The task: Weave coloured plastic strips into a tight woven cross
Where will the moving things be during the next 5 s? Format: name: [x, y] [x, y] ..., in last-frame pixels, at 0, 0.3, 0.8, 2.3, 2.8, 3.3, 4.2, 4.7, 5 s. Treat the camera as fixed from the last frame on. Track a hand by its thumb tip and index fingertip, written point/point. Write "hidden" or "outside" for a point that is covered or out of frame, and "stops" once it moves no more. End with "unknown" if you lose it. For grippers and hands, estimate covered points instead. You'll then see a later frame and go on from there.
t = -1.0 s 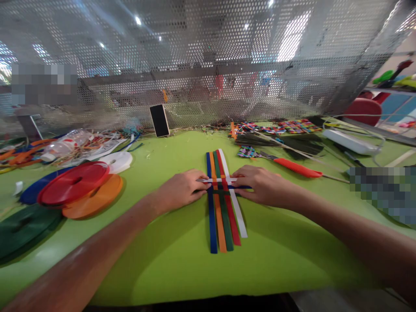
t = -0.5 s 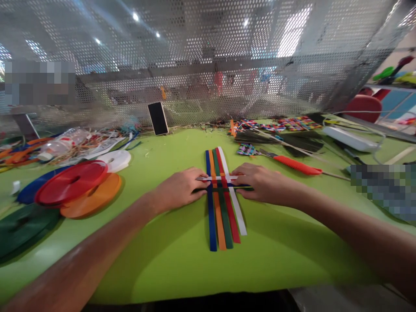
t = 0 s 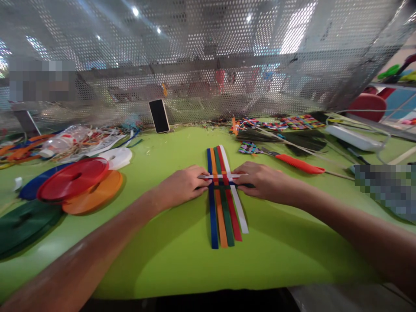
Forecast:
left hand: [208, 189]/[211, 187] [208, 189]/[211, 187] [209, 190]/[215, 180] [206, 181]/[212, 166] [208, 188]/[212, 178] [205, 185]/[210, 179] [206, 182]/[209, 181] [207, 183]/[213, 172] [207, 182]/[215, 167]
right hand: [239, 185]/[232, 186] [238, 185]/[232, 187] [235, 180]/[230, 179] [237, 179]/[232, 164] [234, 186]/[229, 180] [235, 184]/[231, 181] [235, 181]/[229, 180] [236, 181]/[227, 175] [236, 181]/[227, 170]

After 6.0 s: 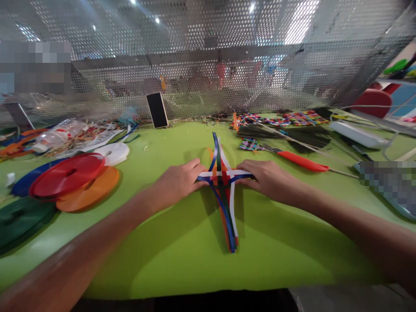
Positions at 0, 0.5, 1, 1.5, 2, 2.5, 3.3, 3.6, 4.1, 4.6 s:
woven cross of coloured plastic strips: [220, 179] [222, 182] [224, 179] [223, 177] [220, 178] [221, 178] [220, 184] [219, 185] [213, 183] [212, 183]
left hand: [208, 183]/[203, 174] [214, 189]/[205, 184] [216, 185]/[208, 183] [211, 181]/[205, 174] [204, 179]/[205, 171] [194, 179]/[202, 177] [208, 190]/[198, 184] [200, 189]/[201, 184] [180, 187]/[189, 147] [202, 210]/[208, 170]
right hand: [235, 180]/[237, 175] [235, 182]/[234, 183] [240, 180]/[238, 183] [239, 175]/[234, 175] [238, 176]/[235, 177] [241, 176]/[234, 173] [246, 176]/[234, 177] [242, 178]/[235, 178] [251, 163]/[244, 143] [226, 188]/[218, 169]

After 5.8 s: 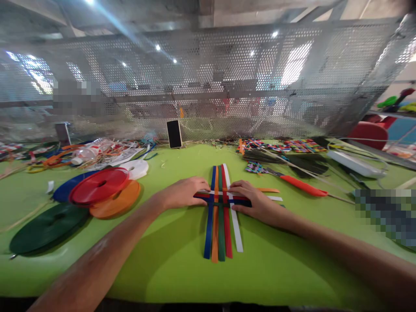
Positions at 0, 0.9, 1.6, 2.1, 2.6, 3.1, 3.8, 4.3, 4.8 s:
left hand: [208, 204]/[212, 195] [208, 201]/[215, 193] [219, 204]/[221, 192] [220, 200]/[220, 187] [209, 201]/[214, 195] [211, 202]/[215, 197] [212, 200]/[216, 197] [211, 199]/[216, 197] [214, 199]/[217, 193]
right hand: [232, 205]/[226, 193] [230, 202]/[225, 191] [230, 203]/[224, 191] [231, 198]/[226, 184] [238, 200]/[236, 199] [237, 203]/[233, 198] [236, 200]/[231, 199] [235, 200]/[231, 198] [237, 200]/[230, 193]

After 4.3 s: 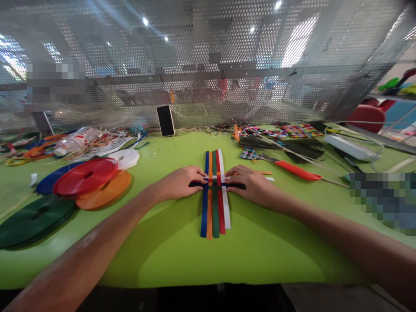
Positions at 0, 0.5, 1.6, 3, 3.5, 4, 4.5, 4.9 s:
left hand: [203, 188]/[208, 185] [206, 187]/[209, 181] [204, 184]/[208, 183] [205, 189]/[210, 179] [200, 196]/[209, 174] [168, 154]/[170, 152] [195, 172]/[202, 168] [193, 203]/[204, 192]
right hand: [227, 188]/[223, 185] [229, 187]/[222, 181] [228, 186]/[221, 182] [228, 189]/[223, 177] [236, 190]/[223, 173] [272, 143]/[269, 139] [250, 162]/[243, 164] [209, 170]/[200, 175]

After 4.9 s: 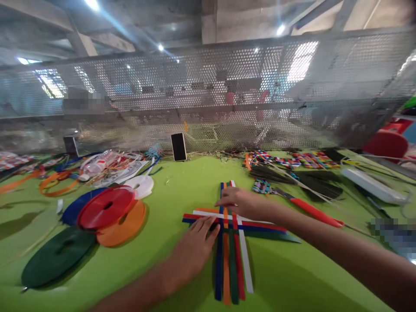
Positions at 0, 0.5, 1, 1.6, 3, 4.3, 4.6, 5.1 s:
left hand: [210, 239]/[221, 227] [216, 243]/[222, 227] [215, 244]/[222, 229] [208, 234]/[212, 217] [215, 239]/[216, 207] [197, 222]/[208, 213] [197, 219]/[209, 213] [199, 217]/[208, 212]
right hand: [227, 206]/[218, 210] [213, 215]/[204, 215] [213, 215]/[202, 213] [219, 213]/[211, 212] [284, 231]/[270, 227] [221, 227]/[213, 221] [221, 224]/[215, 221] [221, 221]/[220, 224]

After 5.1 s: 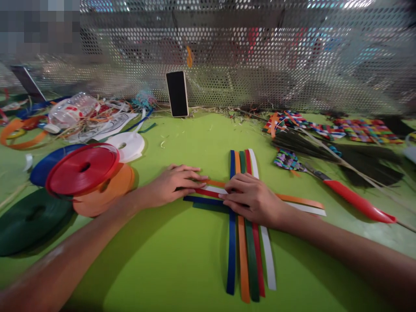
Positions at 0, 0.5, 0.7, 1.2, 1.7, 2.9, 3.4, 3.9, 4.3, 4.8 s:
left hand: [196, 190]/[208, 185] [197, 193]/[208, 185] [197, 192]/[208, 184] [204, 207]/[220, 193] [198, 205]/[213, 192] [197, 208]/[214, 191] [196, 207]/[214, 191] [226, 223]/[239, 201] [222, 210]/[237, 197] [223, 208]/[235, 198]
right hand: [225, 201]/[222, 201] [225, 200]/[226, 204] [247, 185]/[238, 186] [271, 207]/[259, 206] [216, 212]/[209, 197] [220, 212]/[209, 203] [223, 206]/[207, 197] [275, 225]/[260, 193] [267, 221]/[254, 191] [264, 213]/[254, 193]

